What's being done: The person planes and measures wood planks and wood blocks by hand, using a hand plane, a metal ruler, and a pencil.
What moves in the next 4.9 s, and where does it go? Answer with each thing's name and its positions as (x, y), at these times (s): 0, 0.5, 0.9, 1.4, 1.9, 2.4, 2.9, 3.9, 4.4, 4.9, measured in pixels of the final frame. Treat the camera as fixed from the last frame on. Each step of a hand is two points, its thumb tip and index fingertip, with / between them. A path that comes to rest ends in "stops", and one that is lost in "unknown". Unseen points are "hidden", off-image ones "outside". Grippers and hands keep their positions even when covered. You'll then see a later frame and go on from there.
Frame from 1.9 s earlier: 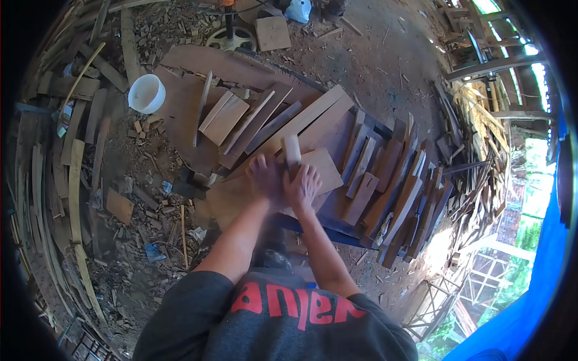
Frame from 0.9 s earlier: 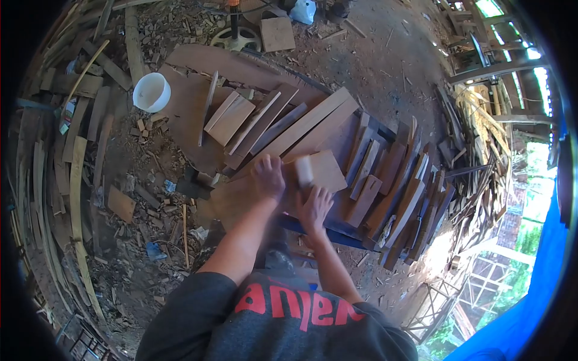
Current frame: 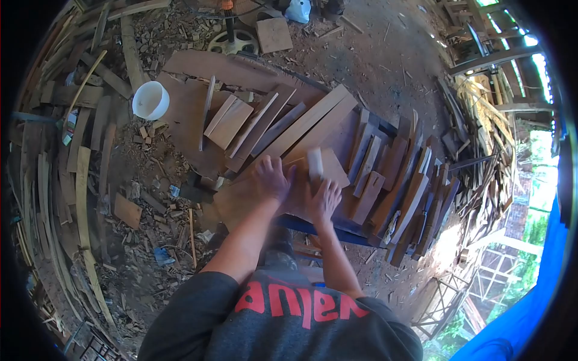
wooden hand plane: (317, 177) (330, 174) (329, 154) (342, 181) (309, 194) (315, 195) (300, 168) (325, 205) (341, 209) (341, 210)
wide flat wooden board: (283, 189) (280, 188) (281, 188) (279, 188) (282, 190) (280, 191) (281, 189) (283, 192) (287, 191) (295, 188)
left hand: (291, 166)/(277, 160) (288, 165)/(277, 161) (288, 166)/(277, 161) (288, 165)/(277, 161) (281, 166)/(277, 161) (281, 164)/(278, 161) (279, 167)/(277, 161) (282, 164)/(276, 161) (319, 181)/(315, 157) (330, 174)/(319, 149)
right hand: (309, 186)/(326, 181) (323, 183)/(338, 176) (324, 162)/(339, 157) (334, 191)/(347, 182) (303, 205)/(317, 195) (308, 205)/(322, 198) (296, 180)/(310, 172) (318, 214)/(332, 209) (332, 217)/(347, 212) (332, 218)/(346, 211)

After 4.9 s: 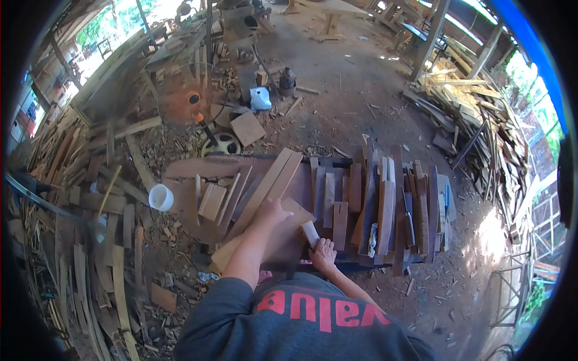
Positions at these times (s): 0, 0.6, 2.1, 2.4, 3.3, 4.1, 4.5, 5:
wooden hand plane: (315, 242) (316, 241) (317, 269) (308, 250) (303, 224) (311, 220) (306, 233) (302, 225)
wide flat wooden board: (266, 234) (248, 202) (285, 212) (286, 212) (285, 209) (299, 226) stops
left hand: (289, 215)/(276, 200) (223, 159)/(221, 160) (266, 224)/(260, 214) (271, 214)/(263, 202) (268, 207)/(259, 198) (281, 237)/(276, 223) (258, 241)/(250, 223) (249, 254)/(229, 231)
right hand: (309, 251)/(321, 242) (309, 250)/(321, 243) (308, 272)/(320, 273) (297, 257)/(311, 252) (293, 227)/(305, 226) (306, 217)/(309, 219) (297, 230)/(311, 233) (289, 230)/(317, 220)

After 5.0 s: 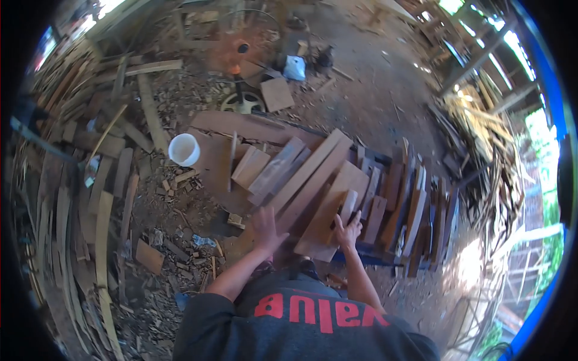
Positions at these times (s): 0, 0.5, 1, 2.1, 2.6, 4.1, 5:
long pale wooden beam: (291, 186) (289, 188) (307, 183) (297, 184) (305, 184) (252, 180) (119, 168)
long brown wooden beam: (304, 194) (299, 197) (316, 195) (317, 194) (316, 181) hidden hidden
left hand: (286, 234)/(272, 206) (272, 238)/(268, 206) (290, 231)/(289, 212) (287, 201)/(288, 216) (301, 227)/(292, 218) (219, 307)/(220, 309) (129, 232)/(137, 228)
right hand: (335, 217)/(362, 212) (346, 235)/(362, 226) (324, 210)/(310, 211) (301, 207)/(299, 209) (304, 201)/(290, 207) (221, 220)/(226, 212) (110, 200)/(115, 194)

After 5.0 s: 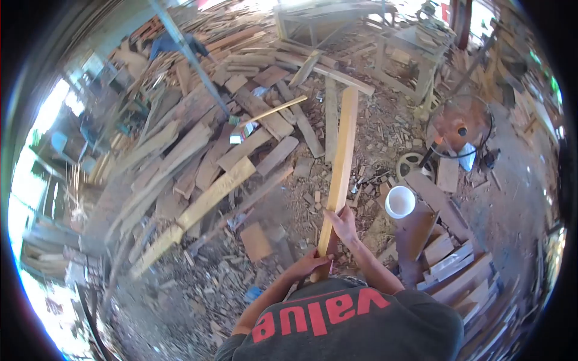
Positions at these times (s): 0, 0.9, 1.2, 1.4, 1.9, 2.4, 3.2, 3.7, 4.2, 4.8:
long pale wooden beam: (340, 180) (337, 152) (334, 124) (338, 115) (356, 76) (357, 58) (342, 27) (344, 28) (342, 23) (334, 16)
left hand: (332, 256)/(332, 252) (328, 151)/(328, 161) (337, 129)/(337, 135) (341, 116)/(342, 122) (359, 75)/(361, 81) (363, 61)/(364, 66) (337, 34)/(341, 38) (333, 33)/(336, 36) (335, 26)/(337, 28) (330, 14)/(331, 16)
right hand: (327, 212)/(330, 206) (330, 153)/(330, 158) (332, 128)/(330, 133) (337, 117)/(334, 122) (365, 80)/(363, 85) (357, 53)/(357, 58) (353, 25)/(351, 30) (358, 16)/(358, 20) (360, 16)/(361, 19) (363, 23)/(366, 28)

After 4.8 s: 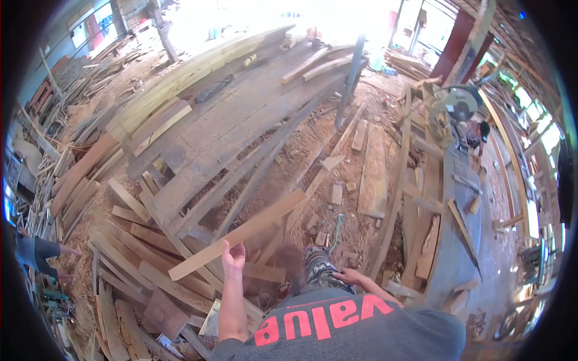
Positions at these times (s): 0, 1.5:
long pale wooden beam: (238, 236) (221, 158)
left hand: (224, 240)/(229, 239) (295, 300)/(296, 303)
right hand: (332, 276)/(338, 276) (291, 180)/(297, 180)

